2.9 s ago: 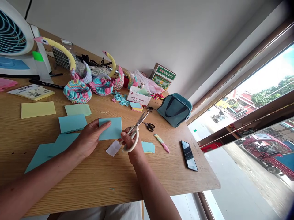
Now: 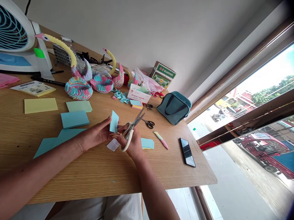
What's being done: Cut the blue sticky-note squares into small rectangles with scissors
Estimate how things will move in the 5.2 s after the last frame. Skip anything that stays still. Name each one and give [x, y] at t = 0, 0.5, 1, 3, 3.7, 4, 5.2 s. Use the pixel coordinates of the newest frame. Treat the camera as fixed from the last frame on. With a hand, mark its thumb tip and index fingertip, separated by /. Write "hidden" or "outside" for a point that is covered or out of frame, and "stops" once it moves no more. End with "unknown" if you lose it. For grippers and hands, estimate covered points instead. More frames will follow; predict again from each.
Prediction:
white-handled scissors: [131, 128] [131, 128] [130, 128] [135, 127] [156, 124] [155, 124] [139, 123]
thin stack of blue sticky notes: [114, 122] [114, 124] [114, 124] hidden [101, 125] [88, 128] hidden
single blue sticky-note sheet: hidden hidden hidden [123, 127] [139, 121] [137, 123] [120, 139]
small white paper template: [113, 145] [113, 145] [113, 145] [113, 145] [113, 145] [113, 145] [117, 130]
right hand: [113, 136]/[122, 131] [114, 135]/[122, 131] [114, 135]/[122, 131] [127, 129]/[132, 128] [146, 122]/[150, 126] [144, 122]/[148, 125] [126, 129]/[132, 129]

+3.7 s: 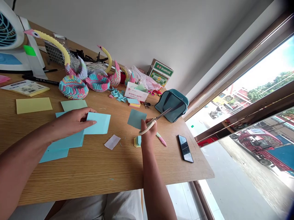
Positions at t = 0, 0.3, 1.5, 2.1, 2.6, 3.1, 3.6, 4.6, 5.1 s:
white-handled scissors: [154, 121] [153, 122] [136, 121] [135, 122] [134, 122] [133, 124] [130, 123] [136, 122] [137, 122]
thin stack of blue sticky notes: [97, 123] [84, 127] hidden hidden [81, 126] stops
single blue sticky-note sheet: [137, 119] [135, 121] [117, 138] [115, 124] [115, 117] [113, 122] [113, 121] [115, 121] [116, 121]
small white paper template: [112, 142] [112, 142] [114, 128] [108, 120] [113, 123] [113, 134] [113, 130] [116, 129] [117, 128]
left hand: [98, 122]/[98, 116] [85, 122]/[87, 116] [115, 126]/[111, 127] [110, 119]/[106, 118] [118, 127]/[117, 122] [116, 126]/[114, 126] [116, 124]/[115, 123] [119, 129]/[115, 128] [118, 131]/[117, 127]
right hand: [143, 120]/[148, 123] [142, 120]/[146, 123] [123, 127]/[130, 127] [123, 127]/[128, 127] [118, 127]/[127, 125] [119, 129]/[128, 126] [115, 131]/[124, 128] [122, 125]/[129, 126] [123, 125]/[130, 125]

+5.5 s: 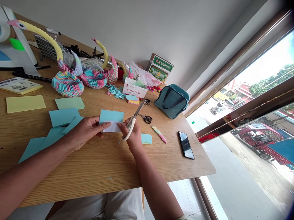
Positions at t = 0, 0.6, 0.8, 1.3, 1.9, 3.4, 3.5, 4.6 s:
single blue sticky-note sheet: [112, 119] [111, 119] [111, 119] [110, 118] [109, 117] [112, 118] [113, 117] [118, 113]
small white paper template: [112, 127] [112, 125] [112, 125] [112, 125] [111, 124] [112, 127] [113, 125] [114, 119]
left hand: [113, 124]/[112, 125] [113, 123]/[111, 125] [113, 126]/[110, 125] [113, 127]/[109, 127] [112, 126]/[106, 127] [114, 127]/[111, 127] [114, 125]/[110, 123] [115, 124]/[118, 119]

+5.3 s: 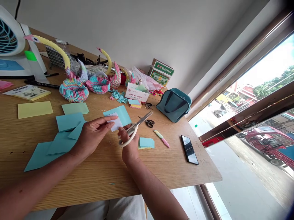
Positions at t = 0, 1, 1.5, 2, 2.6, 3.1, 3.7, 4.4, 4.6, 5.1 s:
white-handled scissors: [135, 127] [130, 127] [130, 127] [132, 127] [121, 134] [115, 137] stops
single blue sticky-note sheet: [119, 116] [118, 116] [118, 116] [118, 116] [102, 106] [103, 108] [105, 110] stops
small white paper template: [115, 122] [115, 122] [114, 121] [115, 122] [97, 112] [98, 114] stops
left hand: [116, 122]/[117, 117] [116, 123]/[117, 118] [118, 125]/[118, 119] [117, 125]/[117, 119] [100, 113]/[100, 107] [100, 115]/[101, 109] [102, 118]/[105, 111] stops
right hand: [120, 128]/[125, 131] [114, 130]/[120, 133] [115, 130]/[121, 133] [116, 130]/[121, 133] [117, 132]/[113, 138] [106, 142]/[111, 148] [107, 141]/[113, 149] stops

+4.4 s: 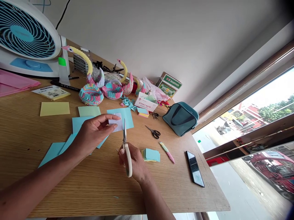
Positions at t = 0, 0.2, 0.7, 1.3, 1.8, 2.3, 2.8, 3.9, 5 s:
single blue sticky-note sheet: [121, 118] [121, 118] [122, 118] [121, 119] [122, 118] [121, 117] [121, 119] [123, 121] [125, 123]
small white paper template: [116, 122] [115, 122] [116, 123] [116, 123] [116, 123] [116, 123] [117, 124] [118, 126] [120, 128]
left hand: [120, 125]/[120, 119] [120, 125]/[121, 119] [121, 126]/[122, 120] [120, 126]/[121, 120] [120, 126]/[120, 121] [120, 125]/[120, 121] [120, 127]/[120, 123] [121, 128]/[122, 123] [122, 131]/[123, 127]

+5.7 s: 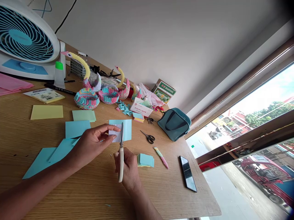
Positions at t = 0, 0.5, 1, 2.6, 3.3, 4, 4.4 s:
white-handled scissors: [122, 149] [122, 148] [124, 148] [124, 148] [140, 141] [141, 142] [139, 146]
single blue sticky-note sheet: [120, 128] [120, 128] hidden [122, 131] [123, 134] [126, 139] [125, 139]
small white paper template: [115, 133] [115, 133] hidden [118, 137] [120, 144] [121, 148] [120, 146]
right hand: [114, 153]/[119, 163] [115, 151]/[119, 162] [117, 150]/[119, 160] [116, 150]/[119, 161] [134, 142]/[131, 150] [128, 144]/[133, 145] [128, 144]/[131, 146]

